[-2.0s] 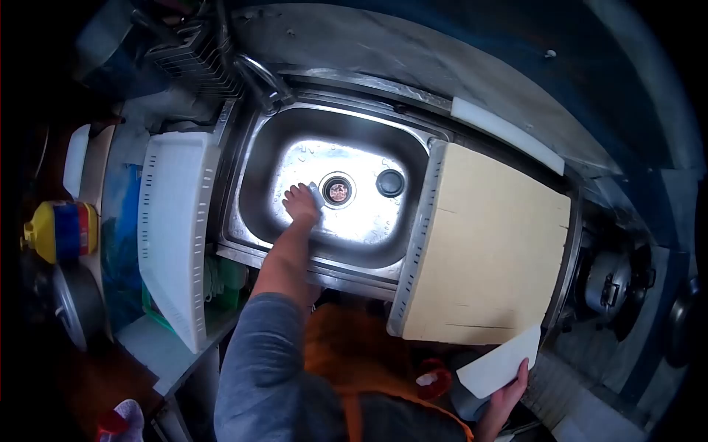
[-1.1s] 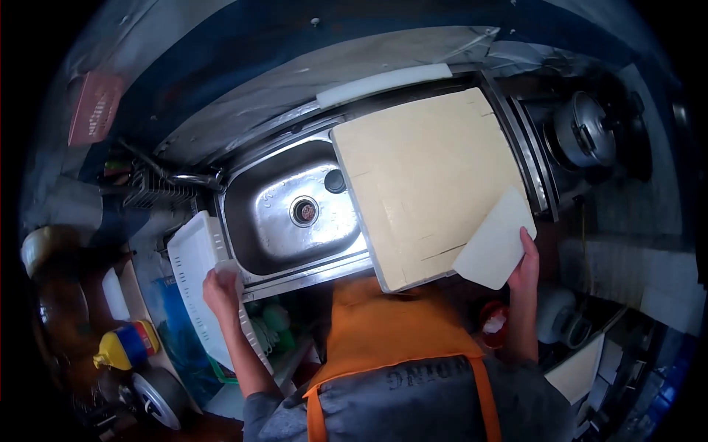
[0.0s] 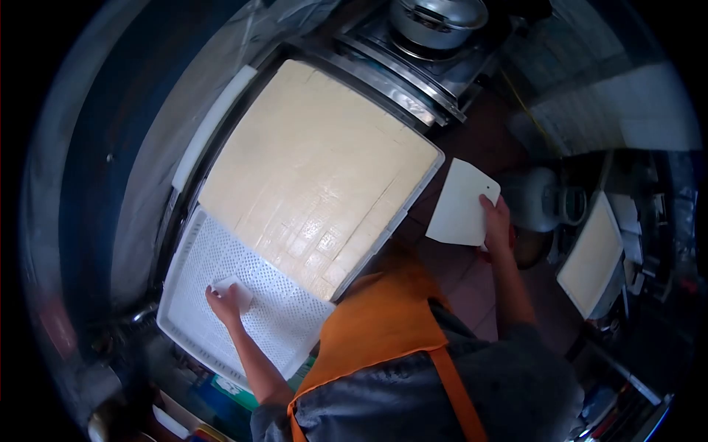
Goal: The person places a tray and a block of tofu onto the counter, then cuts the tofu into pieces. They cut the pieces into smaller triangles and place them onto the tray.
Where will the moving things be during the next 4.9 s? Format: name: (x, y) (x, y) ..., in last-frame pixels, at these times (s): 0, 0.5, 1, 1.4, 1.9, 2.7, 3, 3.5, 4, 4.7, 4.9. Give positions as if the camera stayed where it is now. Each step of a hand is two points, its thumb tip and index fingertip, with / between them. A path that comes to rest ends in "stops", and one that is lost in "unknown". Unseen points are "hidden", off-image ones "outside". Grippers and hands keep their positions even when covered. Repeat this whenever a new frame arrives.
large white scraper: (462, 204) (457, 197) (445, 197) (407, 206) (230, 257) (315, 214) (422, 203) (413, 226) (369, 255) (215, 350) (222, 337)
left hand: (232, 286)/(209, 285) (344, 189)/(329, 156) (418, 178)/(415, 142) (413, 173)/(412, 139) (237, 252)/(217, 238) (226, 357)/(224, 350) (218, 357)/(222, 352) (249, 304)/(227, 294) (357, 250)/(335, 215) (236, 338)/(217, 327) (228, 358)/(221, 356)
right hand: (482, 197)/(483, 190) (475, 189)/(474, 183) (460, 185)/(461, 180) (411, 174)/(413, 157) (239, 268)/(241, 255) (328, 200)/(327, 182) (444, 199)/(442, 186) (435, 218)/(434, 205) (379, 240)/(379, 229) (233, 359)/(234, 349) (241, 334)/(238, 322)

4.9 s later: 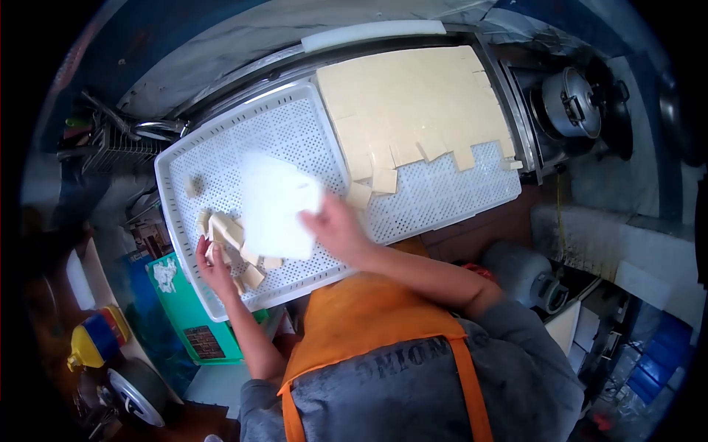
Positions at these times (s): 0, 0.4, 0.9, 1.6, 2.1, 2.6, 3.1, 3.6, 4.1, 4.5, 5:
large white scraper: (279, 207) (412, 238) (403, 175) (266, 231) (386, 193) (440, 126) (433, 130) stops
small translucent scraper: (280, 184) (280, 184) (280, 184) (280, 184) (280, 184) (280, 184) (271, 198) (233, 230) (218, 269) (216, 275) (208, 285)
tofu square: hidden (216, 223) (261, 217) (222, 230) (215, 259) (232, 250) (234, 273) (233, 261) (229, 255) (225, 262) (216, 275)
left hand: (216, 244)/(205, 238) (219, 218)/(214, 209) (264, 211)/(262, 200) (226, 227)/(217, 213) (210, 255)/(207, 248) (237, 251)/(225, 239) (235, 273)/(230, 262) (232, 267)/(228, 247) (233, 262)/(229, 242) (229, 270)/(223, 251) (218, 280)/(212, 261)
right hand: (303, 218)/(303, 204) (430, 249)/(425, 245) (392, 181)/(388, 176) (305, 240)/(289, 226) (405, 211)/(402, 201) (464, 141)/(488, 132) (277, 198)/(282, 160) (245, 233)/(242, 220) (231, 280)/(225, 266) (229, 286)/(221, 273) (222, 294)/(212, 284)

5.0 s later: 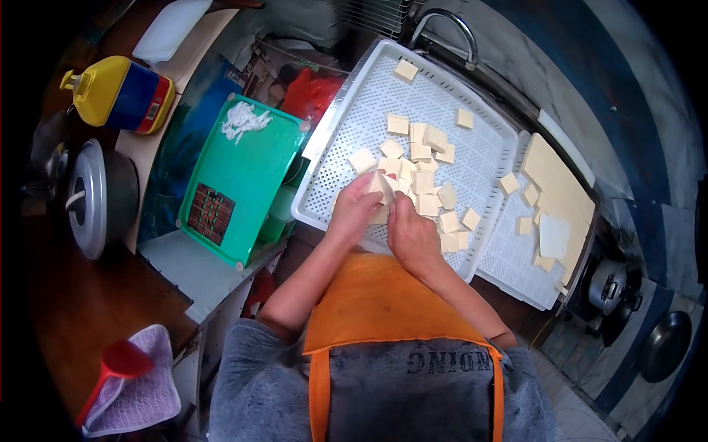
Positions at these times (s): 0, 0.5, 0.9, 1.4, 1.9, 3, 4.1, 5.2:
small translucent scraper: (388, 190) (359, 183) (406, 183) (415, 194) (398, 167) (415, 160) (373, 172) (399, 194)
tofu square: (379, 186) (354, 179) (327, 172) hidden hidden hidden hidden hidden
tofu square: hidden hidden (367, 192) (367, 192) (367, 192) (367, 190) (372, 169) hidden
tofu square: hidden hidden (375, 212) (375, 212) (375, 212) (375, 212) (375, 212) (375, 189)
left hand: (381, 193)/(387, 172) (354, 185)/(357, 168) (323, 178)/(328, 160) (364, 155)/(373, 147) (362, 150)/(363, 138) (364, 195)/(376, 174) (369, 169)/(376, 155) (378, 194)/(382, 178)
right hand: (391, 211)/(395, 194) (362, 205)/(360, 190) (412, 186)/(417, 178) (411, 202)/(423, 187) (398, 187)/(404, 169) (414, 170)/(424, 158) (374, 199)/(378, 187) (398, 214)/(404, 199)

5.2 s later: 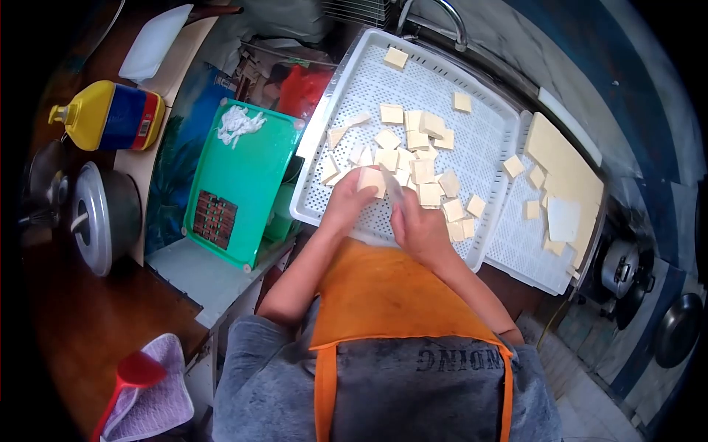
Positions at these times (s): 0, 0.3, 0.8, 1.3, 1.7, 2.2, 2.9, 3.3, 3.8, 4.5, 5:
small translucent scraper: (393, 188) (381, 188) (381, 200) (412, 191) (369, 188) (363, 190) (425, 188) (428, 186) (394, 187) (386, 189) (444, 183)
tofu square: hidden hidden hidden (345, 208) (356, 182) (362, 187) hidden hidden hidden hidden hidden
tofu square: (386, 159) (386, 159) (386, 159) (386, 159) (386, 159) (386, 159) (389, 161) (391, 165) (388, 178) (383, 185) hidden
left hand: (375, 188)/(378, 171) (373, 190)/(381, 170) (365, 198)/(373, 182) (342, 201)/(349, 193) (357, 183)/(359, 168) (362, 193)/(368, 174) (378, 163)/(385, 149) (394, 171)/(392, 155) (386, 188)/(394, 167) (381, 198)/(389, 181) (394, 183)/(396, 166)
right hand: (395, 208)/(400, 192) (389, 213)/(391, 197) (387, 212)/(393, 197) (413, 198)/(420, 188) (379, 213)/(382, 199) (373, 221)/(375, 208) (424, 197)/(435, 186) (427, 202)/(435, 191) (399, 213)/(403, 198) (391, 216)/(394, 200) (442, 193)/(450, 184)

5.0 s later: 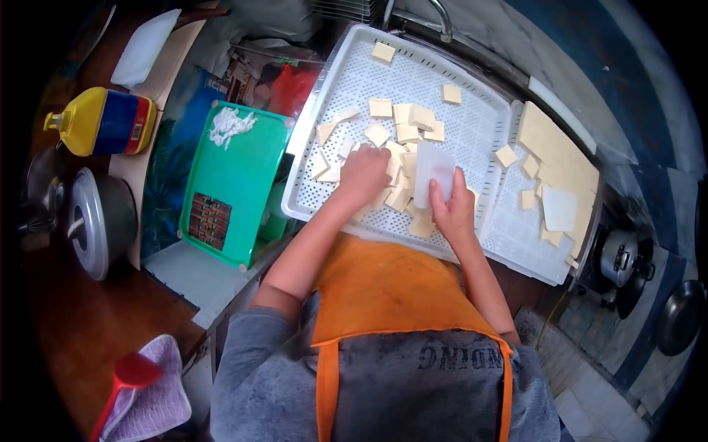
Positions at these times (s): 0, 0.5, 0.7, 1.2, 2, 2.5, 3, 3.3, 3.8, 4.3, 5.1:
small translucent scraper: (434, 173) (427, 180) (429, 181) (434, 182) (398, 176) (383, 165) (429, 173) (418, 153) (430, 154) (459, 155) (503, 187)
tofu square: (395, 152) (395, 152) (395, 152) (394, 153) (392, 168) (368, 159) hidden hidden hidden hidden hidden
tofu square: (377, 135) (377, 135) (377, 135) (377, 135) (377, 135) (377, 135) (380, 133) (391, 137) (418, 143) (444, 140) hidden
left hand: (385, 176)/(385, 159) (385, 186)/(384, 165) (388, 180)/(386, 160) (386, 182)/(384, 165) (389, 174)/(398, 158) (373, 162)/(377, 149) (382, 136)/(377, 122) (395, 132)/(398, 118) (420, 150)/(422, 131) (442, 145)/(446, 130) (434, 161)/(435, 148)
right hand: (433, 184)/(440, 174) (427, 189)/(436, 181) (430, 190)/(438, 181) (434, 192)/(443, 181) (399, 199)/(405, 182) (386, 182)/(392, 170) (428, 183)/(436, 175) (419, 173)/(426, 161) (426, 177)/(435, 169) (456, 169)/(465, 164) (497, 196)/(507, 190)

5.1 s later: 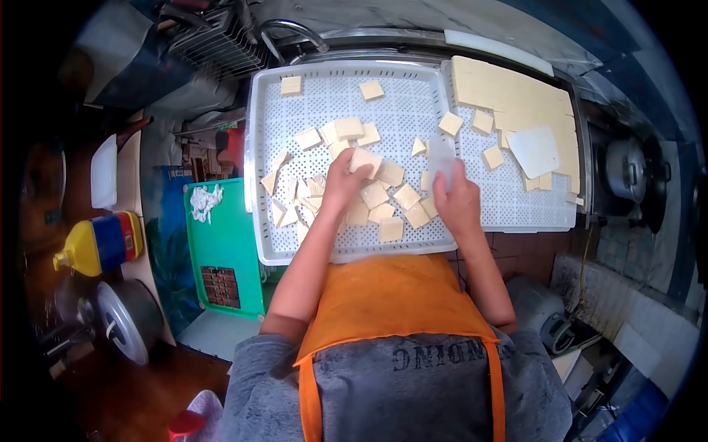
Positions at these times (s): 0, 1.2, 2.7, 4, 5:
small translucent scraper: (441, 162) (442, 161) (455, 165) (417, 170) (479, 191)
tofu square: (365, 164) (400, 154) hidden hidden hidden
left hand: (367, 167)/(366, 154) (397, 172)/(378, 164) (409, 180)/(411, 171) (414, 179)/(419, 166) (437, 184)/(436, 182)
right hand: (438, 175)/(447, 164) (441, 170)/(450, 160) (454, 171)/(463, 162) (417, 195)/(421, 185) (477, 199)/(485, 192)

